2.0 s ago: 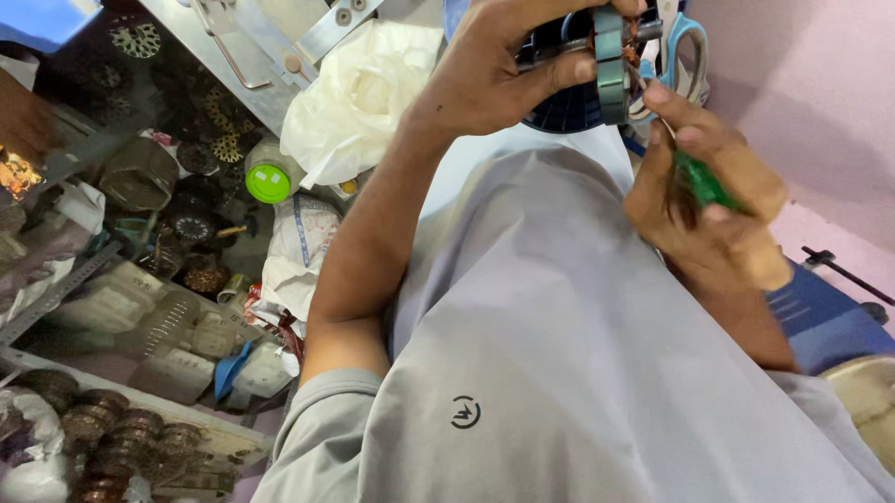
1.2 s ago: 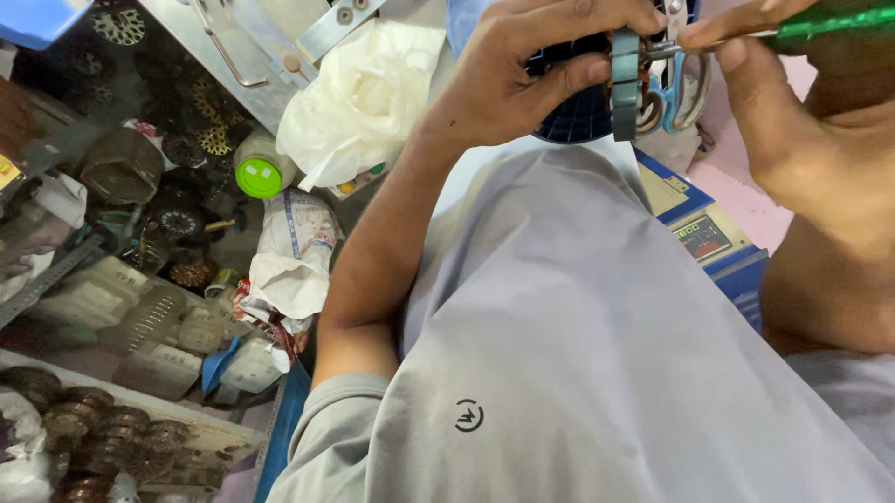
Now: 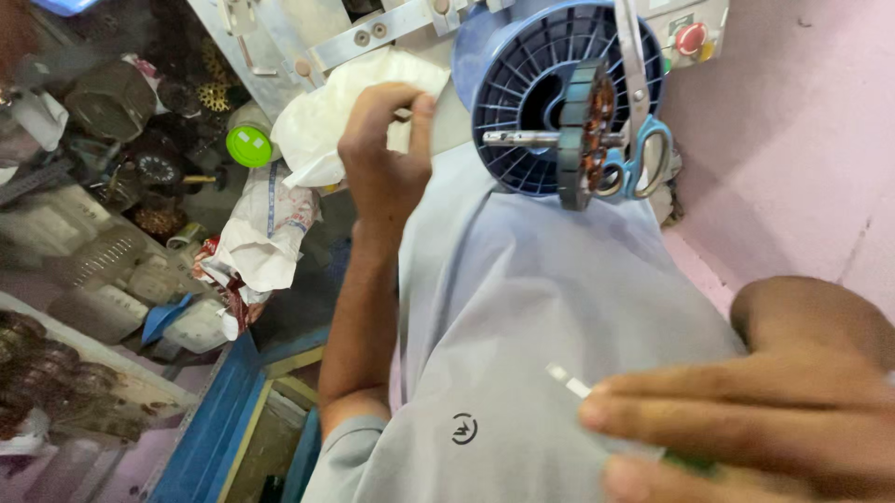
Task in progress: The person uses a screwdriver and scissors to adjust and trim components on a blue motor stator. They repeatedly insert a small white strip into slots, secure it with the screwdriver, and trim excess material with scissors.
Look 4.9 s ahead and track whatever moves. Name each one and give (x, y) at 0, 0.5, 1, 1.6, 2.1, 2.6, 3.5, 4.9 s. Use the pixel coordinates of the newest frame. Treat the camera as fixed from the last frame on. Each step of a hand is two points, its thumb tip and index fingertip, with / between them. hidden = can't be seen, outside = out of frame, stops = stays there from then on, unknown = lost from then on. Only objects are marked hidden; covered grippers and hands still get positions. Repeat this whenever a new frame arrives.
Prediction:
green-handled screwdriver: (671, 456) hidden hidden hidden hidden hidden (635, 326) (665, 326)
blue-handled scissors: (636, 112) (636, 112) (636, 112) (638, 109) (652, 117) (717, 238) (616, 245) (651, 145)
small white strip: hidden hidden hidden hidden hidden (611, 162) (617, 149) (607, 264)
left hand: (426, 102)/(415, 101) (376, 111)/(376, 101) (392, 127)/(381, 121) (394, 111)/(393, 113) (379, 117)/(370, 105) (607, 178)/(593, 127) (609, 165)/(604, 150) (593, 274)/(599, 253)
right hand: (676, 394)/(645, 371) (704, 213)/(703, 188) (651, 177)/(677, 149) (620, 174)/(656, 147) (655, 174)/(687, 135) (720, 350)/(672, 249) (569, 322)/(587, 278) (611, 256)/(626, 269)

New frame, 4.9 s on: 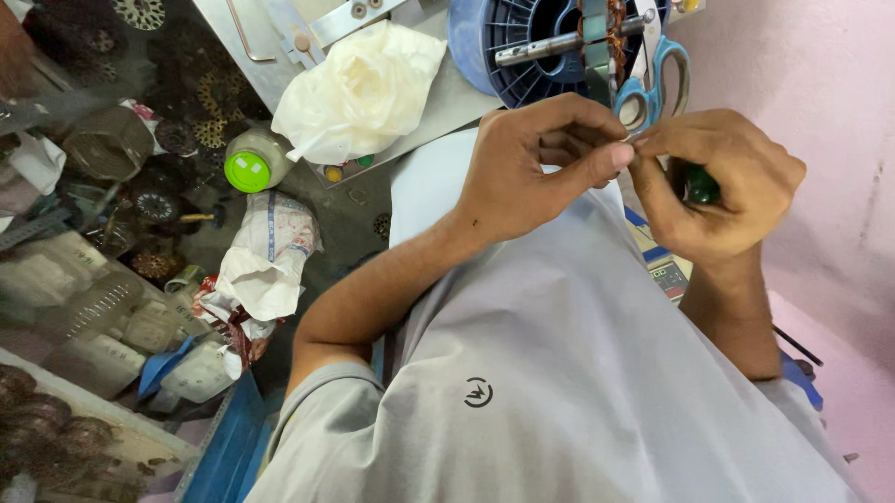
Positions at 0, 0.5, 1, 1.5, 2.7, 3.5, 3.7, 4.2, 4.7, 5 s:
blue motor stator with copper windings: (603, 36) (603, 36) (603, 36) (603, 36) (607, 49) (602, 47) (604, 48) (608, 50) (614, 55) (614, 59)
green-handled screwdriver: (698, 184) (703, 183) (704, 173) (692, 192) (703, 110) (658, 118) (703, 114) (663, 123) (666, 110) (671, 98)
small white strip: (631, 140) (629, 135) (638, 144) (631, 149) (627, 56) (622, 35) (641, 45) (620, 44) (629, 52) (633, 56)
left hand: (620, 149)/(621, 132) (616, 138)/(622, 119) (624, 146)/(628, 135) (624, 160)/(627, 141) (578, 54)/(580, 5) (575, 60)/(591, 3) (578, 61)/(595, 3) (581, 64)/(593, 10) (584, 46)/(595, 15) (584, 47)/(600, 13)
right hand: (633, 136)/(651, 136) (646, 132)/(656, 125) (632, 145)/(661, 128) (645, 134)/(659, 136) (645, 89)/(654, 61) (643, 71)/(633, 56) (640, 76)/(640, 52) (639, 71)/(627, 61) (636, 62)/(624, 54) (624, 85)/(629, 71)

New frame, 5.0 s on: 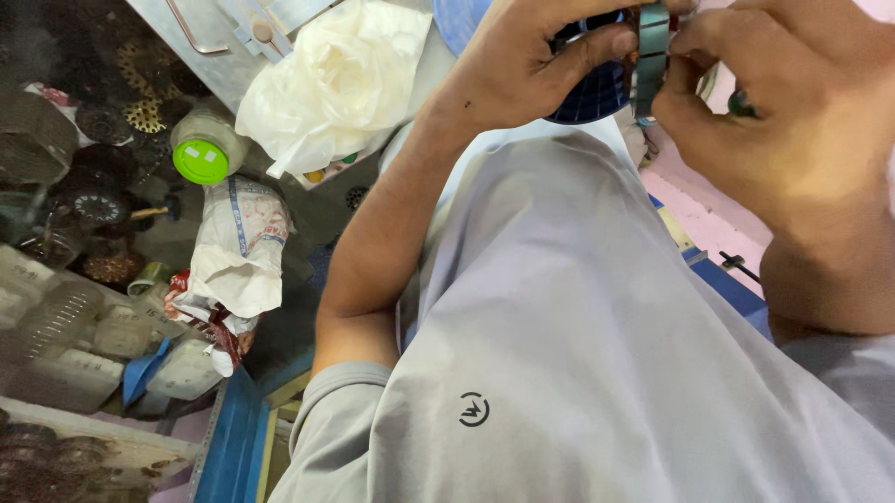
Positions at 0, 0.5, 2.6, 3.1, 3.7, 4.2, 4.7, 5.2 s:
blue motor stator with copper windings: (652, 39) (651, 31) (659, 25) (655, 18) (663, 27) (667, 27) (674, 26) (673, 49)
green-handled screwdriver: (741, 102) hidden hidden (809, 36) (805, 13) outside (813, 43) (825, 98)
left hand: (634, 38)/outside (630, 52)/outside (632, 58)/(619, 6) (634, 61)/outside (633, 59)/(621, 5) (637, 66)/outside (658, 59)/outside (656, 99)/(642, 17)
right hand: (679, 83)/(690, 69) (694, 33)/(680, 32) (689, 44)/(684, 29) (695, 46)/(694, 27) (703, 48)/(696, 50) (694, 41)/(711, 38) (768, 21)/(779, 16) (772, 75)/(834, 65)

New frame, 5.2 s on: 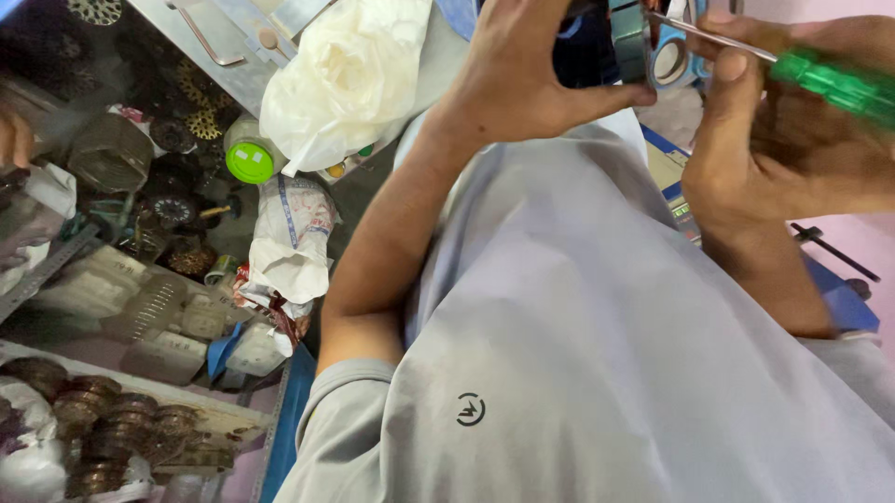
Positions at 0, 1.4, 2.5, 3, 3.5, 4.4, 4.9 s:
blue motor stator with copper windings: (629, 25) (631, 14) (630, 6) (619, 28) (638, 6) outside outside
green-handled screwdriver: (797, 67) hidden outside outside hidden hidden (762, 115)
blue-handled scissors: (677, 28) (677, 28) (677, 28) (677, 28) (677, 28) outside (743, 49)
left hand: (621, 80)/outside (598, 11)/outside (592, 20)/outside (586, 35)/outside (597, 14)/outside (373, 87)/(372, 72) (380, 94)/(375, 92)
right hand: (738, 45)/(802, 29) (689, 57)/(710, 26) (704, 8)/(700, 9) outside outside (728, 74)/(778, 19) (694, 123)/(727, 99)

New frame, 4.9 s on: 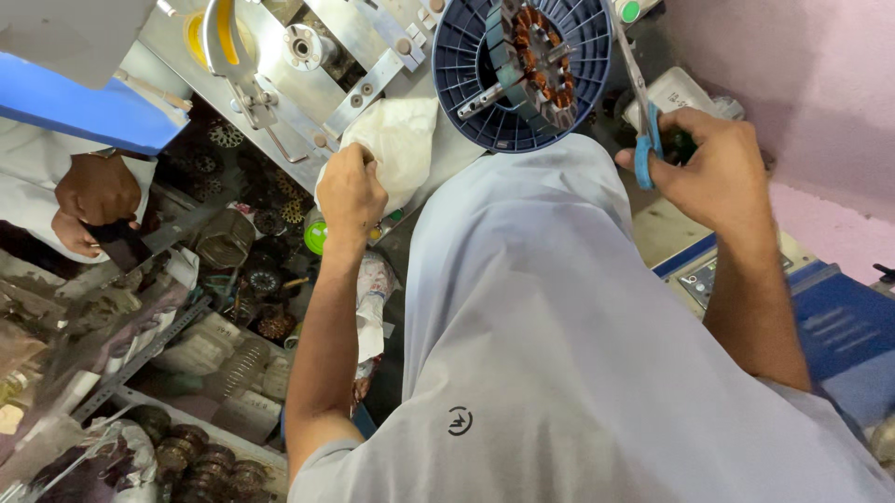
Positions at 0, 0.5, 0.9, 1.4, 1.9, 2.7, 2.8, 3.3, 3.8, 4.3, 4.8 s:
green-handled screwdriver: (678, 145) (630, 188) (584, 230) (570, 217) (578, 205) (587, 109) (588, 99) (597, 11) (589, 7) (530, 109) (551, 169)
blue-handled scissors: (640, 95) (617, 157) (527, 167) (517, 161) (526, 147) (541, 16) (530, 21) (507, 60) stops
small white strip: hidden hidden (399, 88) hidden hidden (469, 107) (474, 110) (519, 40) (510, 37) (464, 113) (493, 174)
left hand: (376, 163)/(370, 161) (372, 141)/(377, 123) (393, 106)/(381, 85) (389, 76)/(390, 75) (394, 72)/(399, 75) (454, 110)/(455, 90) (461, 111)/(458, 94) (514, 48)/(497, 28) (503, 49)/(480, 29) (451, 118)/(441, 111) (487, 191)/(479, 177)
right hand: (618, 158)/(648, 137) (618, 253)/(594, 188) (532, 265)/(536, 217) (518, 242)/(533, 214) (523, 232)/(540, 203) (560, 91)/(566, 61) (551, 90)/(555, 60) (528, 31)/(531, 15) (522, 33)/(514, 6) (482, 101)/(476, 82) (514, 159)/(498, 151)

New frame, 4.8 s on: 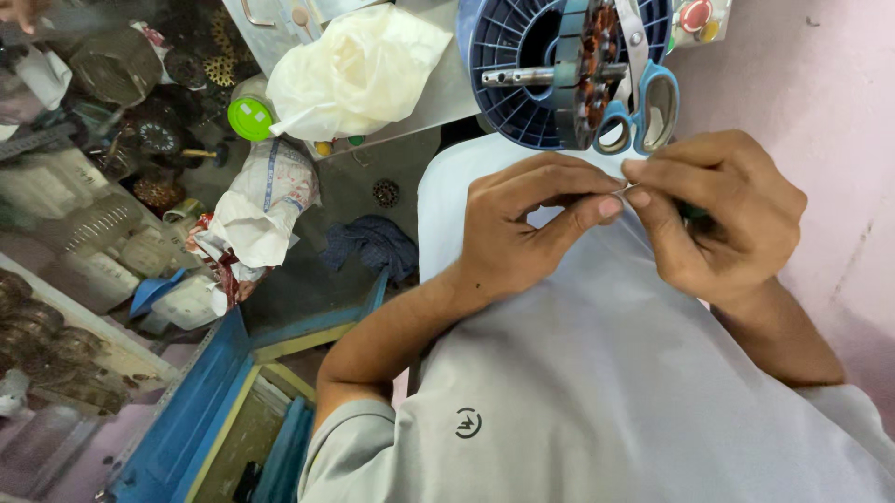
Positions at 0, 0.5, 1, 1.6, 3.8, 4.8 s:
blue motor stator with copper windings: (585, 73) (585, 73) (585, 73) (585, 73) hidden (578, 90)
green-handled screwdriver: (692, 212) (671, 266) (647, 281) (661, 222) (703, 118) (702, 91)
small white strip: (624, 189) (613, 227) (600, 239) (594, 197) (626, 122) hidden
left hand: (614, 205)/(609, 186) (600, 236)/(601, 215) (585, 237)/(593, 225) (576, 212)/(579, 188) unknown
right hand: (643, 180)/(648, 169) (617, 224)/(637, 217) (613, 234)/(626, 231) (600, 207)/(621, 186) (634, 126)/(637, 112) (642, 100)/(660, 75)

